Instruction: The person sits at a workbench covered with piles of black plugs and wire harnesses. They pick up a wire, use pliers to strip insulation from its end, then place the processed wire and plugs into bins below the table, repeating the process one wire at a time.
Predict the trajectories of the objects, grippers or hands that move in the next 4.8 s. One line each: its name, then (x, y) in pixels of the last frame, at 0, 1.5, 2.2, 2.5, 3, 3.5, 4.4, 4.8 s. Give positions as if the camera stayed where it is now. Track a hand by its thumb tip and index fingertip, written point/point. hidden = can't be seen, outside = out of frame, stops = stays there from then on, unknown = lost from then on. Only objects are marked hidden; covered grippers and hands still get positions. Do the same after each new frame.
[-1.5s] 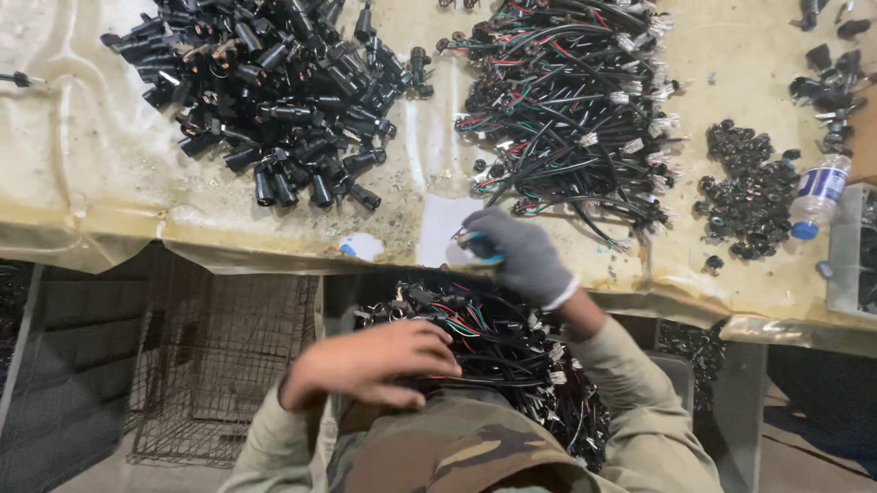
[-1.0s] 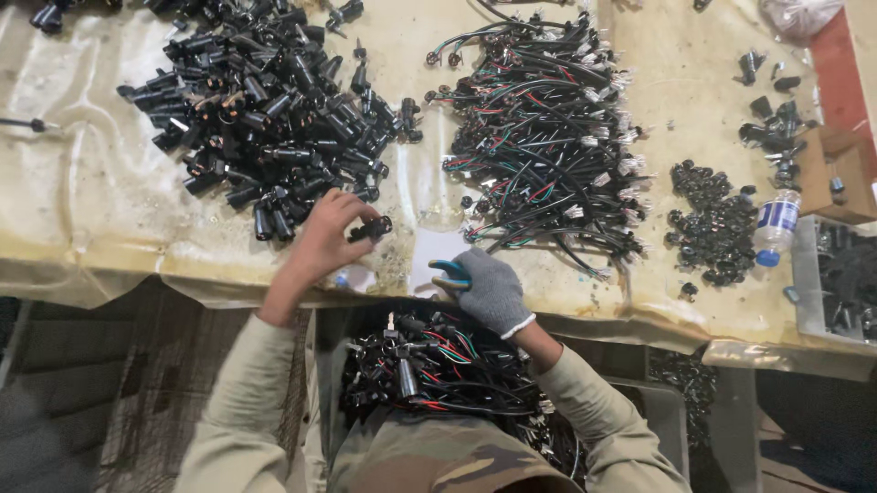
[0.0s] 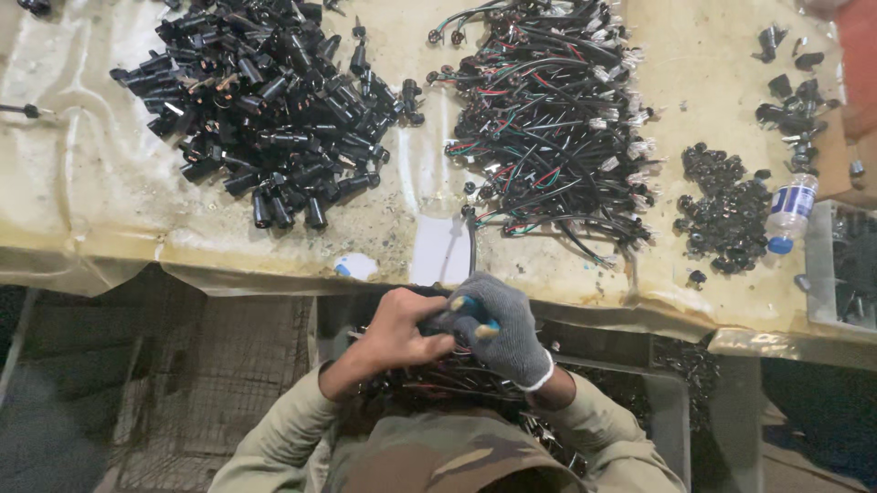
blue-handled pliers: (471, 318) (455, 240) (450, 246) (452, 255) (456, 268) (477, 361) (545, 365) (512, 249)
black cylindrical plug: hidden hidden hidden (403, 132) (383, 244) (442, 361) hidden hidden
black wire harness: hidden hidden hidden hidden hidden (435, 275) (484, 291) (469, 396)
left hand: (454, 340)/(444, 318) (425, 75)/(387, 46) (434, 114)/(409, 101) (424, 139)/(411, 118) (411, 261)/(394, 231) (453, 383)/(474, 352) (481, 393)/(487, 363) (412, 393)/(446, 359)
right hand: (448, 318)/(455, 306) (454, 242)/(458, 216) (448, 253)/(454, 235) (447, 272)/(457, 245) (442, 275)/(460, 262) (465, 387)/(460, 363) (519, 393)/(512, 385) (505, 252)/(515, 229)

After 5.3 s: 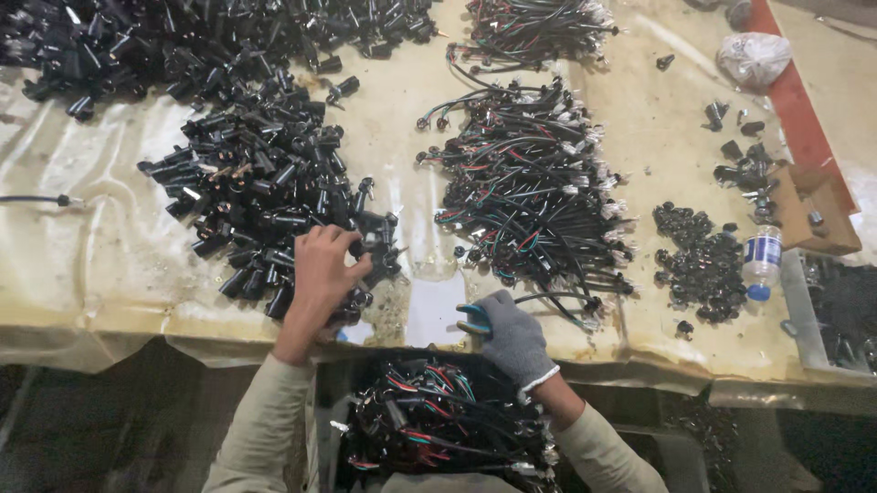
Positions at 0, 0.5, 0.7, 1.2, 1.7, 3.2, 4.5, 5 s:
blue-handled pliers: (474, 319) (555, 291) (633, 379) (472, 372) (567, 434) (431, 313) (478, 372) (572, 389)
black cylindrical plug: (358, 246) (418, 363) (443, 395) (433, 387) (469, 449) hidden hidden hidden
black wire harness: (545, 297) (534, 288) (553, 301) (477, 308) (485, 354) hidden hidden hidden
black cylindrical plug: (362, 194) (362, 194) (362, 194) (362, 194) (362, 194) (365, 194) (437, 379) (470, 429)
black wire harness: hidden hidden hidden hidden hidden (483, 274) (442, 310) (489, 341)
left hand: (371, 250)/(362, 231) (447, 387)/(435, 353) (472, 411)/(469, 397) (455, 399)/(445, 377) (493, 469)/(492, 435) (387, 214)/(394, 208) (456, 398)/(459, 374) (493, 446)/(492, 413)
right hand: (474, 331)/(477, 305) (529, 283)/(530, 279) (556, 370)/(565, 363) (445, 372)/(458, 362) (538, 461)/(524, 459) (435, 324)/(432, 301) (442, 372)/(447, 357) (572, 412)/(537, 421)

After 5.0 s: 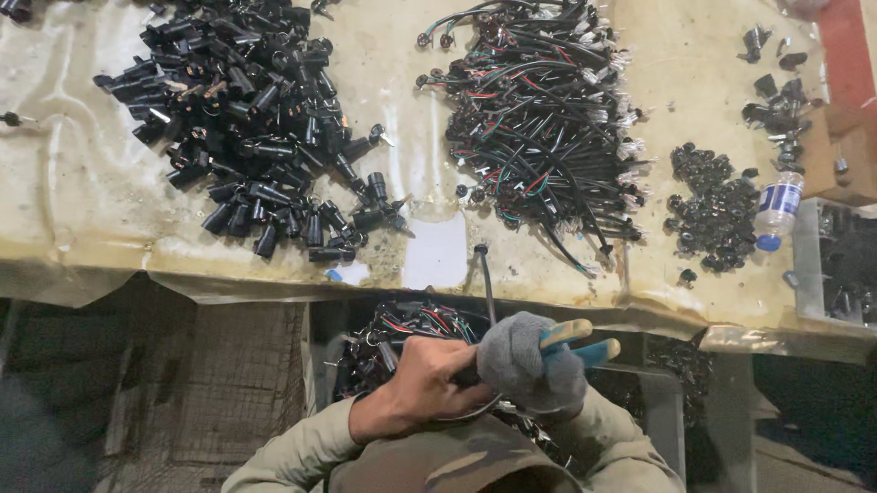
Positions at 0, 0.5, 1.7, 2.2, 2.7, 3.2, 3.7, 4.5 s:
blue-handled pliers: (573, 344) (533, 271) (438, 255) (648, 215) (463, 321) (560, 341) (587, 362) (447, 160)
black wire harness: (489, 290) (490, 345) hidden hidden hidden hidden hidden hidden
black cylindrical plug: (377, 188) (377, 188) (362, 194) (391, 301) (429, 339) (465, 367) (470, 378) hidden
black wire harness: hidden hidden (495, 211) (519, 234) (418, 258) (457, 281) (481, 299) hidden
left hand: (487, 390)/(488, 359) (438, 395)/(459, 376) (384, 194)/(365, 155) (392, 272)/(407, 280) (443, 351)/(450, 329) (481, 377)/(483, 345) (487, 390)/(493, 357) (429, 405)/(449, 355)
right hand: (573, 368)/(534, 372) (494, 290)/(493, 285) (431, 273)/(445, 249) (610, 205)/(597, 209) (435, 337)/(435, 320) (571, 363)/(534, 366) (554, 400)/(525, 396) (460, 162)/(462, 154)

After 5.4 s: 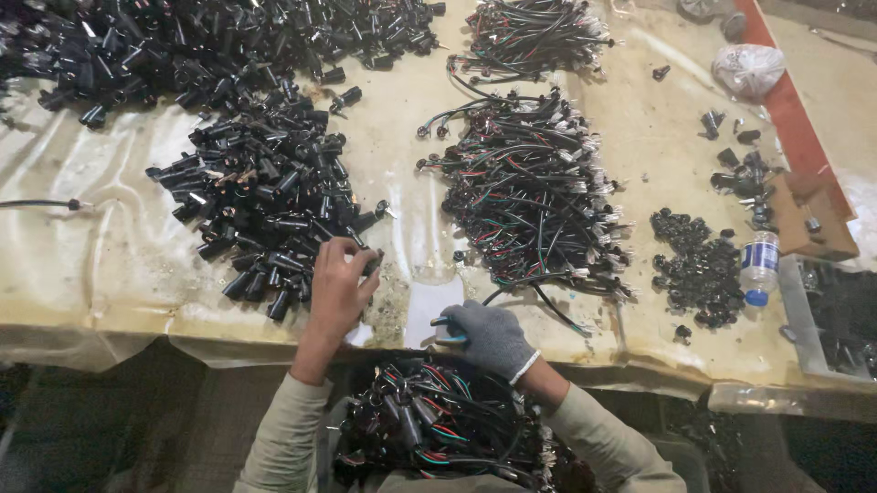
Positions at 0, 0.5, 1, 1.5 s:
blue-handled pliers: (449, 331) (456, 320) (488, 323) (487, 388)
black cylindrical plug: (369, 263) (377, 276) (414, 337) (446, 387)
black wire harness: (496, 293) (502, 289) (470, 336) (485, 307)
left hand: (377, 273)/(372, 254) (386, 282)/(369, 243) (403, 312)/(429, 298) (472, 413)/(473, 394)
right hand: (433, 349)/(443, 320) (444, 333)/(461, 317) (467, 323)/(478, 312) (466, 412)/(463, 389)

